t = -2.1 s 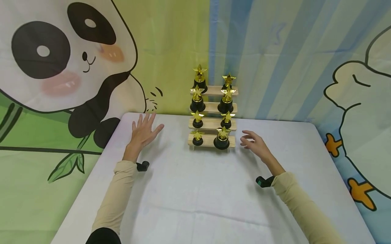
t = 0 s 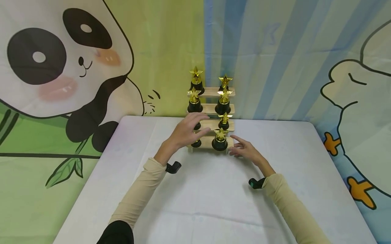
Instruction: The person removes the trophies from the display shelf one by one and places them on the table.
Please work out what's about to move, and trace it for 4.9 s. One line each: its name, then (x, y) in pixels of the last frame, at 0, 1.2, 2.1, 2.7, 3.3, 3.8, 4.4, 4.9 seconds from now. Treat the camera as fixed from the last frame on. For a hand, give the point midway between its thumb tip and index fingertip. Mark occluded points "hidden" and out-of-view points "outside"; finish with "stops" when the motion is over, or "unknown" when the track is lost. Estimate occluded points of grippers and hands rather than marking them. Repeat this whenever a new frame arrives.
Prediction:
large gold star trophy: (220, 140) (220, 141) (220, 141) (220, 140) (216, 146) (205, 151) (195, 160) (188, 162)
left hand: (208, 124) (224, 131) (224, 132) (224, 132) (218, 138) (207, 144) (196, 153) (189, 155)

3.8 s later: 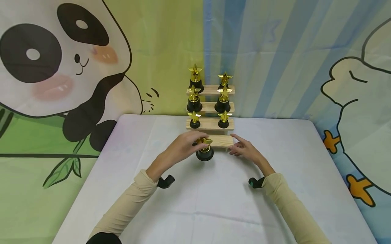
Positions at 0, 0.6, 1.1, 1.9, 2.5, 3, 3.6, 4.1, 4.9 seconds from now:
large gold star trophy: (205, 150) (195, 159) (188, 161) stops
left hand: (207, 143) (196, 152) (188, 154) (186, 156) (186, 156) (185, 156) (183, 154) (182, 137) (196, 130)

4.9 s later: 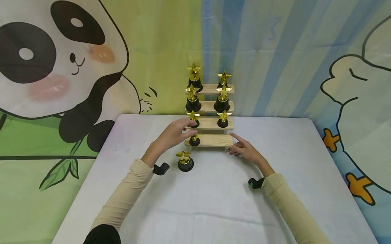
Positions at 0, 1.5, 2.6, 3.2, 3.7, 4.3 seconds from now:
small gold star trophy: (194, 140) (194, 138) (195, 138) (197, 138) (202, 143) (207, 155)
left hand: (195, 130) (195, 135) (195, 135) (197, 135) (202, 141) (208, 153)

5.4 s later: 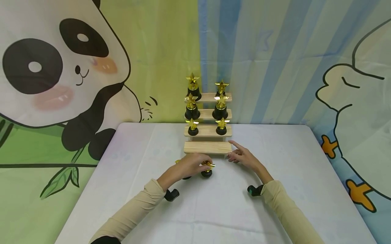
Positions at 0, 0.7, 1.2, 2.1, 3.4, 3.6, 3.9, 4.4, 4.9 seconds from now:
left hand: (210, 168) (209, 170) (209, 171) (208, 172) (218, 129) (222, 121) (224, 119) (224, 121) (225, 123)

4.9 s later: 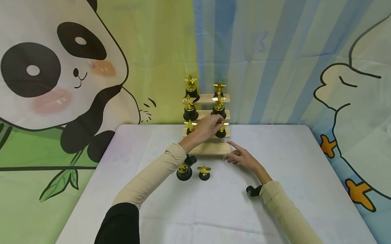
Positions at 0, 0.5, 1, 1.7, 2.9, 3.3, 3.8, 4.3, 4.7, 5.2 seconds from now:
small gold star trophy: (221, 130) (223, 135) (228, 150) (226, 162) (224, 170) stops
left hand: (223, 123) (226, 128) (231, 146) (229, 159) (227, 168) (224, 170) (224, 169) (226, 152) (193, 117) (190, 123)

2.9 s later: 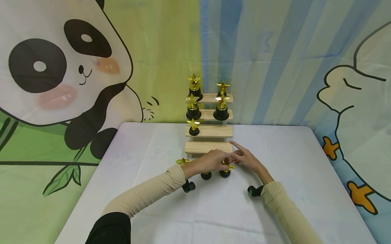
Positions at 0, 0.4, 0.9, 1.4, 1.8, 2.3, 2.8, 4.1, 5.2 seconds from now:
small gold star trophy: (194, 127) (194, 127) (194, 127) (194, 127) (194, 127) (194, 127) (194, 127) (194, 126) (225, 142)
left hand: (229, 168) (226, 169) (226, 169) (228, 151) (197, 116) (193, 122) (193, 122) (193, 121) (225, 136)

